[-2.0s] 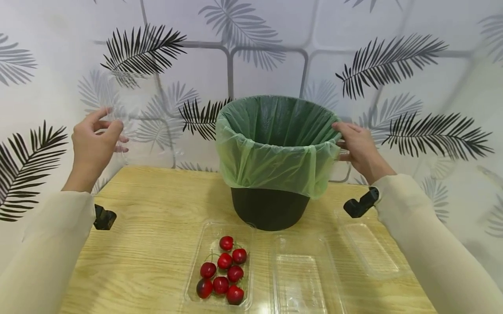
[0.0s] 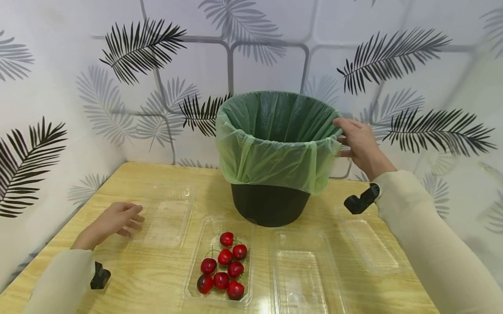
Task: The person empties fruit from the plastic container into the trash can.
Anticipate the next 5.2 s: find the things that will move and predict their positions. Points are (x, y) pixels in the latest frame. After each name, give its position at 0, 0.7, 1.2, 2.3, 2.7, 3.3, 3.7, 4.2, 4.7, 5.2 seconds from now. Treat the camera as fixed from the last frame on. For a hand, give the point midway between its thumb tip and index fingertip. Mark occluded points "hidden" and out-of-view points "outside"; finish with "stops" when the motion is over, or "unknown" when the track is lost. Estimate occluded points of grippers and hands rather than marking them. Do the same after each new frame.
clear plastic fruit container: (221, 260) (221, 260) (221, 260) (221, 260) (221, 260) (217, 260) (210, 255) (210, 258) (209, 252) (207, 245)
bunch of red cherries: (223, 267) (223, 267) (223, 267) (223, 267) (223, 267) (220, 268) (212, 261) (212, 264) (210, 258) (207, 251)
left hand: (153, 204) (147, 200) (162, 195) (201, 228) (206, 237) (208, 241) (203, 237) (202, 240) (200, 235) (199, 226)

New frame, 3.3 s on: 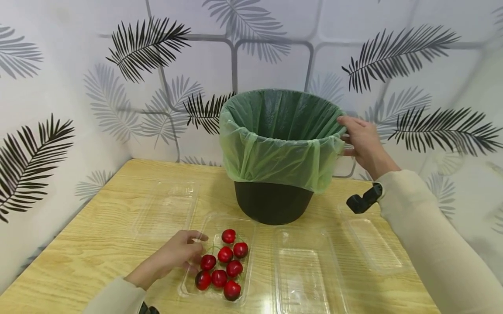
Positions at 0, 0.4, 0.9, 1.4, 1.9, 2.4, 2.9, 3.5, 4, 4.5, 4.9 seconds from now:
clear plastic fruit container: (219, 257) (213, 252) (212, 255) (211, 249) (210, 242) (202, 225) (179, 189) (172, 154) (173, 127) (177, 98) (187, 86)
bunch of red cherries: (222, 265) (215, 258) (214, 261) (213, 255) (210, 248) (203, 230) (181, 194) (174, 159) (174, 130) (179, 103) (193, 92)
left hand: (210, 239) (205, 234) (205, 237) (203, 232) (202, 223) (193, 207) (170, 175) (163, 141) (159, 112) (158, 89) (171, 74)

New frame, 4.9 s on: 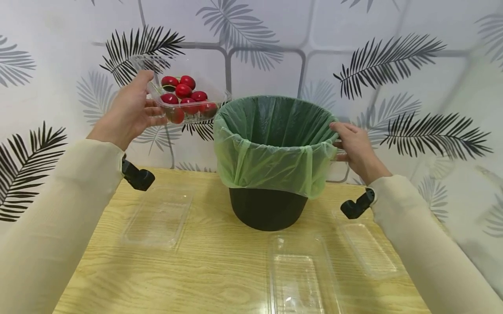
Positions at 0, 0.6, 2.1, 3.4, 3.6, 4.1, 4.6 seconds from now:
clear plastic fruit container: (181, 92) (205, 81) (246, 84) (255, 89) (257, 90) (262, 92) (266, 92)
bunch of red cherries: (186, 99) (211, 90) (244, 91) (254, 118) (255, 119) (263, 130) hidden
left hand: (164, 81) (189, 74) (228, 79) (243, 86) (244, 87) (252, 87) (254, 87)

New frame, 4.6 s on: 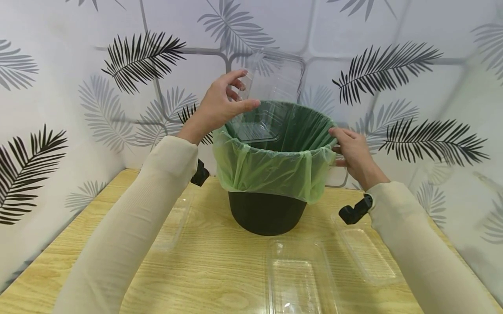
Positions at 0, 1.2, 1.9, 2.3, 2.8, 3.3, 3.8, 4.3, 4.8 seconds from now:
clear plastic fruit container: (266, 98) (210, 72) (171, 82) (161, 123) (164, 171) (176, 221) (199, 254) (211, 264) (214, 263)
left hand: (254, 92) (203, 64) (160, 81) (154, 117) (156, 156) (173, 200) (193, 227) (202, 239) (206, 241)

